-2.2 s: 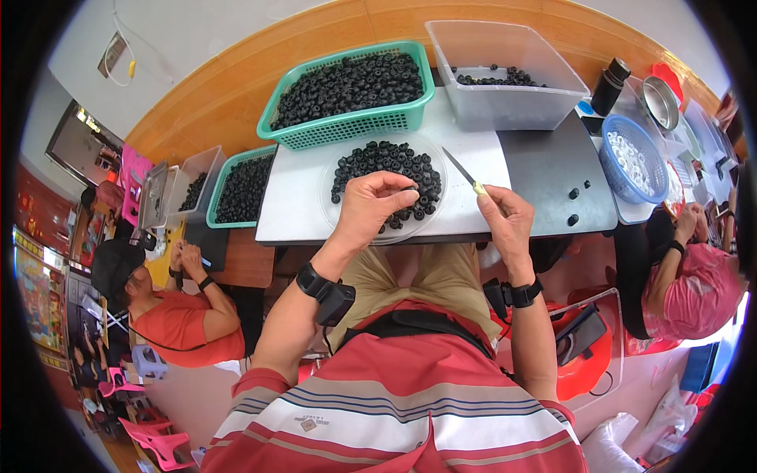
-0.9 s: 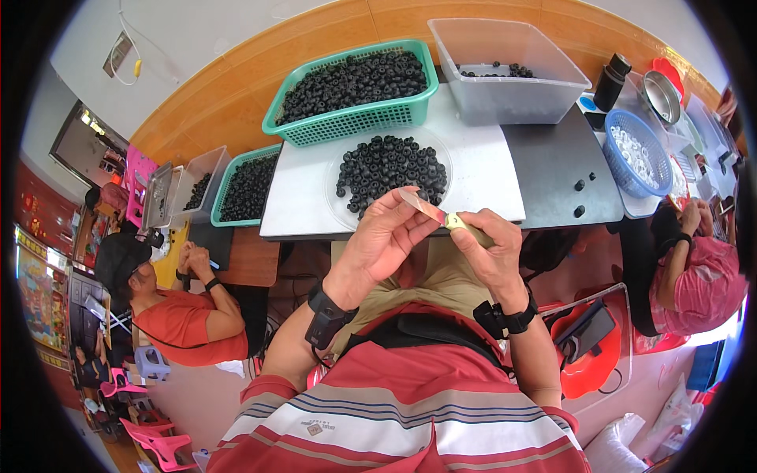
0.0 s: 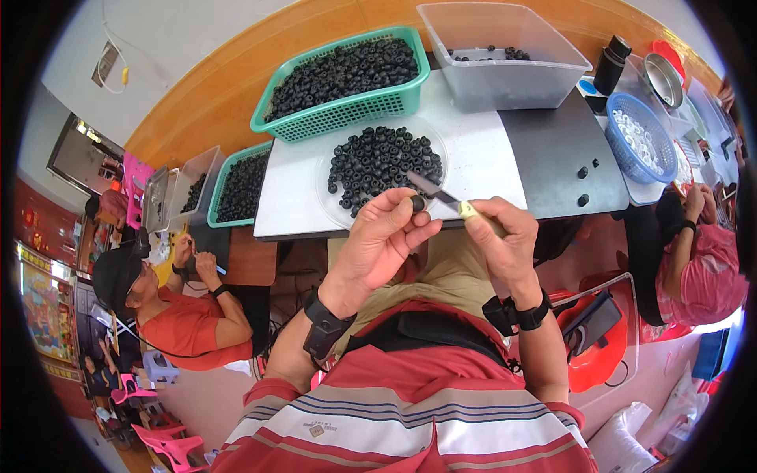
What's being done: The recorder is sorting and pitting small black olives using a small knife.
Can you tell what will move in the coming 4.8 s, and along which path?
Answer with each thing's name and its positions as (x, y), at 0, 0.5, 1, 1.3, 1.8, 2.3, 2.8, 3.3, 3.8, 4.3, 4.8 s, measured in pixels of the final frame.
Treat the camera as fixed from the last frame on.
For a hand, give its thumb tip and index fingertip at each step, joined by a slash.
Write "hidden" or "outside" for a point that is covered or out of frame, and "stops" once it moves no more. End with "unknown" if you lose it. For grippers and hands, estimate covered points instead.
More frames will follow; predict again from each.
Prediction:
small knife with pale yellow handle: (459, 207) (456, 216) (481, 170) (484, 170) (489, 172) (490, 173) (489, 173) (490, 171) (492, 169) (474, 180) (435, 197)
small black olive: (418, 202) (424, 214) (417, 204) (376, 156) (320, 98) hidden hidden hidden hidden hidden hidden
small black olive: hidden hidden hidden hidden hidden hidden hidden (379, 153) (376, 157) (385, 163) (402, 176)
left hand: (401, 204)/(413, 195) (409, 214)/(420, 203) (405, 207)/(409, 196) (370, 158)/(370, 151) (317, 103)/(313, 99) (358, 149)/(356, 140) (370, 160)/(369, 151) (375, 159)/(371, 153) (365, 154)/(372, 149) (375, 168)/(383, 155) (391, 180)/(401, 171)
right hand: (469, 219)/(472, 206) (464, 229)/(468, 215) (484, 184)/(489, 176) (487, 185)/(490, 175) (492, 187)/(494, 178) (493, 186)/(495, 179) (493, 187)/(495, 180) (493, 185)/(495, 177) (495, 184)/(496, 175) (478, 194)/(478, 186) (440, 214)/(446, 194)

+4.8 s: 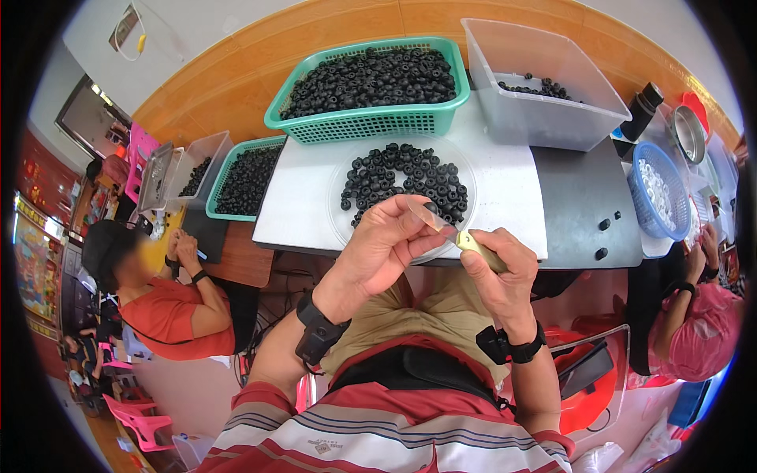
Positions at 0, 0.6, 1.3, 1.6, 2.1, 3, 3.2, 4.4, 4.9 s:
small knife with pale yellow handle: (459, 236) (500, 206) (483, 233) (499, 234) (513, 234) (514, 236) (514, 237) (489, 240) (475, 241)
small black olive: (428, 209) (441, 241) (438, 218) (421, 180) hidden hidden hidden hidden hidden
small black olive: hidden hidden hidden hidden hidden hidden (421, 174) (445, 209) (452, 214)
left hand: (416, 212)/(427, 203) (424, 230)/(435, 218) (425, 220)/(437, 208) (412, 185)/(414, 174) (393, 143)/(392, 130) (410, 183)/(415, 171) (413, 180)/(421, 165) (433, 207)/(442, 199) (437, 215)/(448, 204)
right hand: (462, 255)/(471, 235) (495, 227)/(500, 215) (485, 252)/(493, 234) (501, 250)/(506, 237) (515, 249)/(517, 239) (517, 250)/(516, 241) (517, 250)/(516, 240) (492, 256)/(494, 241) (478, 260)/(490, 240)

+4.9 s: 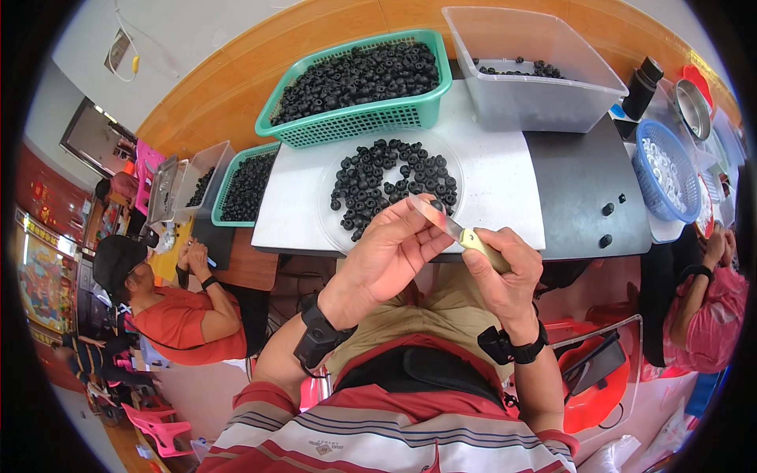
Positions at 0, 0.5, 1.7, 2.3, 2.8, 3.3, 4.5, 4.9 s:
small knife with pale yellow handle: (461, 234) (486, 223) (498, 201) (500, 201) (498, 203) (496, 204) (456, 220) (463, 222)
small black olive: (435, 207) (433, 212) (379, 119) hidden hidden hidden hidden hidden
small black olive: hidden hidden hidden hidden hidden (401, 165) (423, 188) (429, 199)
left hand: (419, 209)/(431, 198) (418, 208)/(434, 204) (377, 127)/(376, 121) (376, 140)/(376, 128) (391, 171)/(391, 162) (392, 168)/(404, 157) (404, 190)/(419, 181) (415, 207)/(433, 196)
right hand: (466, 254)/(478, 232) (489, 241)/(497, 225) (501, 217)/(504, 208) (503, 216)/(506, 206) (501, 218)/(503, 208) (500, 220)/(504, 208) (462, 240)/(470, 221) (470, 239)/(479, 220)

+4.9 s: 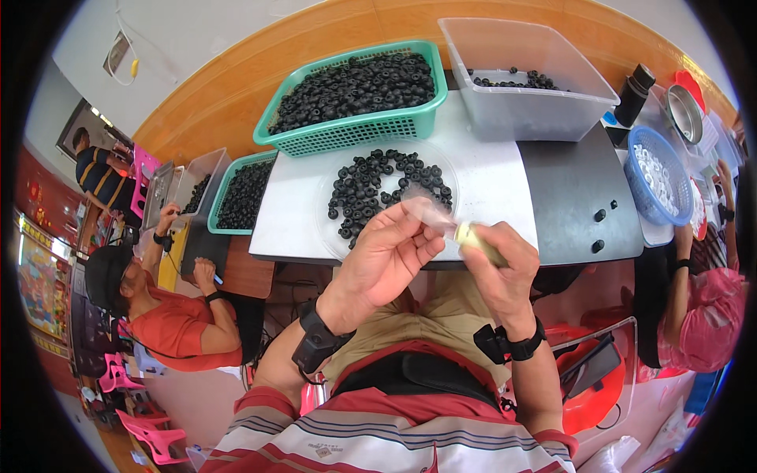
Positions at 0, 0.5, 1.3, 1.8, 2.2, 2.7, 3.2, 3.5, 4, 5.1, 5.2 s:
small knife with pale yellow handle: (459, 231) (456, 238) (486, 211) (490, 211) (489, 213) (487, 215) (491, 213) (489, 211) (453, 222) (455, 230) (462, 222)
small black olive: (426, 208) (429, 212) (412, 192) hidden hidden hidden hidden hidden hidden hidden hidden
small black olive: hidden hidden hidden hidden hidden (394, 170) (406, 174) (401, 180) (417, 192) (424, 213) (426, 218)
left hand: (413, 217)/(430, 205) (410, 216)/(426, 204) (399, 192)/(406, 184) (351, 120)/(346, 108) (382, 172)/(383, 161) (389, 178)/(392, 167) (399, 180)/(405, 169) (394, 185)/(401, 171) (405, 194)/(418, 183) (412, 209)/(427, 207) (413, 213)/(428, 209)
right hand: (466, 246)/(475, 229) (463, 257)/(474, 233) (491, 227)/(494, 214) (494, 226)/(496, 216) (492, 229)/(495, 218) (491, 230)/(495, 219) (494, 228)/(496, 218) (493, 227)/(494, 217) (461, 238)/(465, 221) (465, 248)/(471, 226) (469, 242)/(476, 222)

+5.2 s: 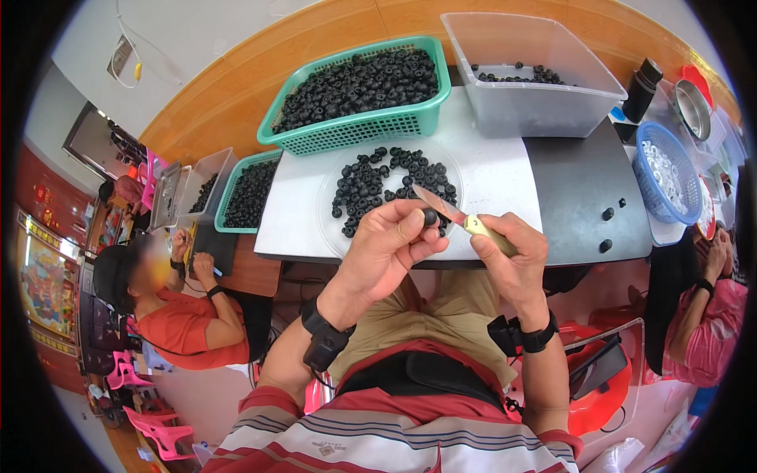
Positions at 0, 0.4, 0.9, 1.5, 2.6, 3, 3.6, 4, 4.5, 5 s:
small knife with pale yellow handle: (466, 221) (479, 212) (483, 214) (483, 214) (484, 212) (472, 216) (469, 206) (452, 232) (467, 212) (479, 215)
small black olive: hidden hidden hidden hidden (404, 179) (403, 190) (417, 222) (416, 209) (415, 213) (355, 120)
left hand: (415, 212)/(430, 208) (414, 205)/(422, 196) (345, 93)/(339, 81) (384, 174)/(383, 161) (394, 179)/(400, 173) (389, 188)/(399, 184) (400, 218)/(414, 213) (400, 211)/(411, 202) (400, 212)/(411, 204) (350, 124)/(350, 121)
right hand: (472, 242)/(480, 220) (486, 228)/(489, 216) (488, 231)/(491, 219) (489, 230)/(492, 218) (489, 228)/(491, 216) (478, 234)/(480, 221) (474, 226)/(477, 214) (460, 250)/(465, 229) (474, 231)/(477, 217) (483, 233)/(485, 222)

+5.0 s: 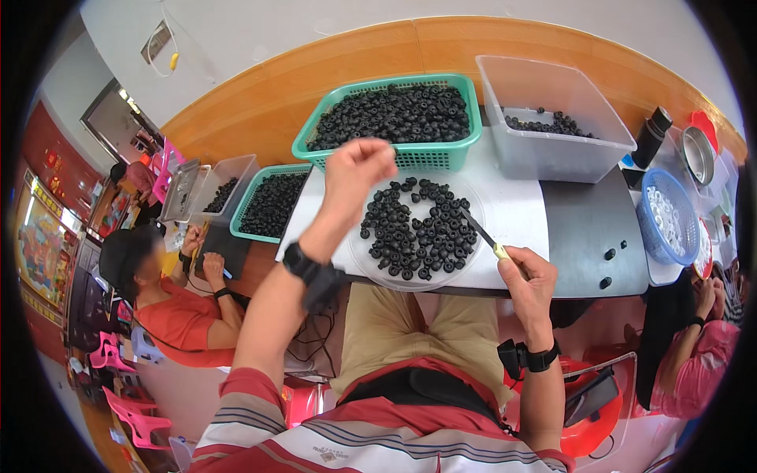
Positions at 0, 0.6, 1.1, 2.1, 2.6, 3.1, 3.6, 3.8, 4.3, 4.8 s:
small black olive: hidden hidden (418, 198) (447, 217) (460, 229) (462, 236) (461, 242) (461, 239) (379, 116) hidden
left hand: (388, 152)/(387, 149) (395, 191)/(394, 180) (416, 203)/(414, 194) (437, 217)/(447, 208) (449, 227)/(458, 223) (450, 236)/(460, 230) (448, 238)/(459, 230) (448, 238)/(458, 231) (379, 123)/(373, 113) (370, 182)/(368, 171)

